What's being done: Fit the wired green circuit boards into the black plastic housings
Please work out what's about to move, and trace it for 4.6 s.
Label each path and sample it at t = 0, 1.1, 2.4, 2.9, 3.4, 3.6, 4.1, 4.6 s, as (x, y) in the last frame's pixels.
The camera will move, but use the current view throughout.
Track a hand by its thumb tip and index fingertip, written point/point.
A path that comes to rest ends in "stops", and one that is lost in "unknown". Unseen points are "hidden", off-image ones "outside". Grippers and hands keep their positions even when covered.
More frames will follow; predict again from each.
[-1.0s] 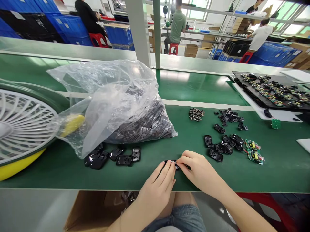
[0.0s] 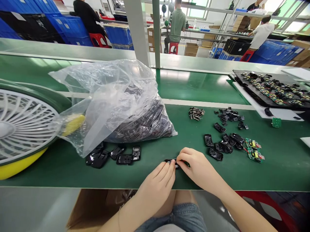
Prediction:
small black plastic clip: hidden hidden hidden hidden (238, 125) (226, 139) (175, 163) (175, 163)
right hand: (179, 159)/(178, 166) (180, 163)/(178, 164) (244, 144)/(239, 140) (241, 127)/(239, 124) (244, 126)/(230, 122) (229, 144)/(213, 136) (177, 161)/(175, 163) (181, 165)/(175, 165)

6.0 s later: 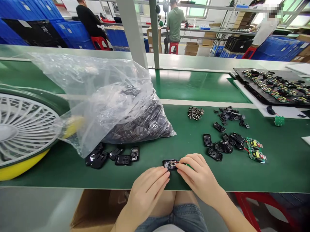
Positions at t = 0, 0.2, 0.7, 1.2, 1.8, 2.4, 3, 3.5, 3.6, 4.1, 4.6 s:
left hand: (164, 180)/(169, 175) (167, 181)/(171, 175) (166, 181)/(170, 176) (169, 180)/(175, 176) (171, 181)/(176, 176) (173, 180)/(176, 173) (171, 180)/(176, 175) (171, 178)/(175, 175) (171, 178)/(175, 174) (173, 177)/(176, 175) (172, 176)/(176, 174)
right hand: (180, 167)/(176, 167) (178, 166)/(176, 168) (177, 162)/(177, 166) stops

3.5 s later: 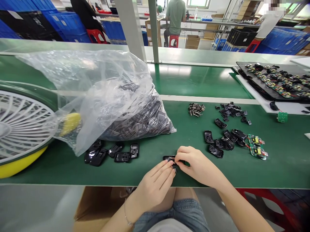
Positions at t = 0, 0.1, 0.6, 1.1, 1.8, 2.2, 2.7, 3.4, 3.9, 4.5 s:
black plastic housing: (170, 160) (169, 160) (169, 160) (169, 160) (170, 162) (170, 162) (170, 162) (171, 160) (171, 164) (169, 170)
wired green circuit board: hidden hidden hidden hidden hidden (192, 157) (192, 157) (191, 148) (190, 152) (188, 158)
small black plastic clip: hidden hidden hidden hidden hidden (179, 185) (209, 180) hidden hidden hidden
left hand: (171, 175)/(175, 172) (171, 175)/(175, 171) (173, 175)/(177, 172) (172, 173)/(176, 171) (173, 179)/(176, 172) (170, 193)/(176, 189) (167, 169)/(166, 156) (171, 162)/(175, 156) (178, 169)/(176, 156) (175, 173)/(173, 161)
right hand: (178, 161)/(179, 169) (178, 160)/(179, 168) (178, 160)/(180, 168) (177, 159)/(181, 169) (180, 165)/(172, 158) (181, 194)/(176, 182) (212, 167)/(210, 175) (180, 156)/(176, 154) (182, 162)/(172, 159) (182, 169)/(180, 171)

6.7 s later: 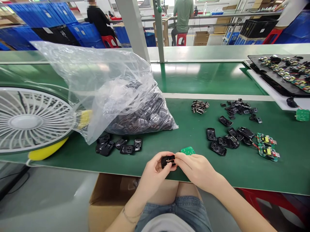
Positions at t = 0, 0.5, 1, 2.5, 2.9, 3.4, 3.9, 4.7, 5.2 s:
right hand: (181, 162)/(176, 162) (182, 167)/(177, 164) (181, 167)/(174, 162) (181, 166)/(174, 161) (182, 156)/(176, 152) (175, 159)/(177, 161) (175, 157)/(175, 161) (176, 160)/(174, 159) (177, 159)/(176, 161)

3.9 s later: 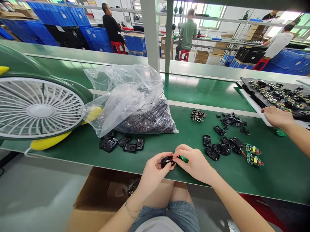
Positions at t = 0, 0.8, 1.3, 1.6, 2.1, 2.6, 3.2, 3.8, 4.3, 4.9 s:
wired green circuit board: (184, 159) hidden hidden hidden (183, 155) (181, 154) (180, 153) (177, 151) (175, 157) (178, 160)
left hand: (174, 163)/(172, 155) (175, 164)/(173, 154) (174, 164)/(174, 155) (174, 163)/(173, 154) (173, 160)/(171, 152) (168, 155)/(169, 150) (167, 154)/(169, 150) (168, 155)/(170, 151) (170, 158)/(171, 153) (171, 162)/(172, 155)
right hand: (175, 157)/(174, 161) (176, 159)/(174, 160) (177, 159)/(175, 161) (177, 160)/(174, 161) (174, 168)/(170, 164) (173, 167)/(168, 158) (176, 166)/(168, 155) (182, 156)/(175, 143) (173, 158)/(169, 153) (171, 161)/(169, 156)

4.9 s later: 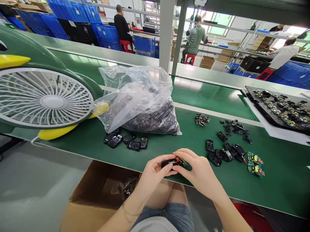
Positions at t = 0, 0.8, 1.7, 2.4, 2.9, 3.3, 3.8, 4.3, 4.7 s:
black plastic housing: (168, 164) (168, 179) (149, 196) (148, 196) (149, 210) (160, 224) (160, 226) (162, 221) (158, 218)
wired green circuit board: (182, 162) (190, 173) (178, 186) (170, 196) outside outside outside outside outside
left hand: (176, 163)/(176, 156) (176, 178)/(177, 170) (156, 193)/(159, 179) (151, 196)/(154, 179) (152, 211)/(156, 201) (147, 231)/outside outside (148, 225)/(164, 221) (153, 221)/(161, 212)
right hand: (175, 162)/(173, 157) (183, 181)/(178, 167) (176, 187)/(171, 175) (161, 196)/(157, 185) (167, 214)/(160, 217) (170, 231)/outside outside outside (176, 230)/(165, 216)

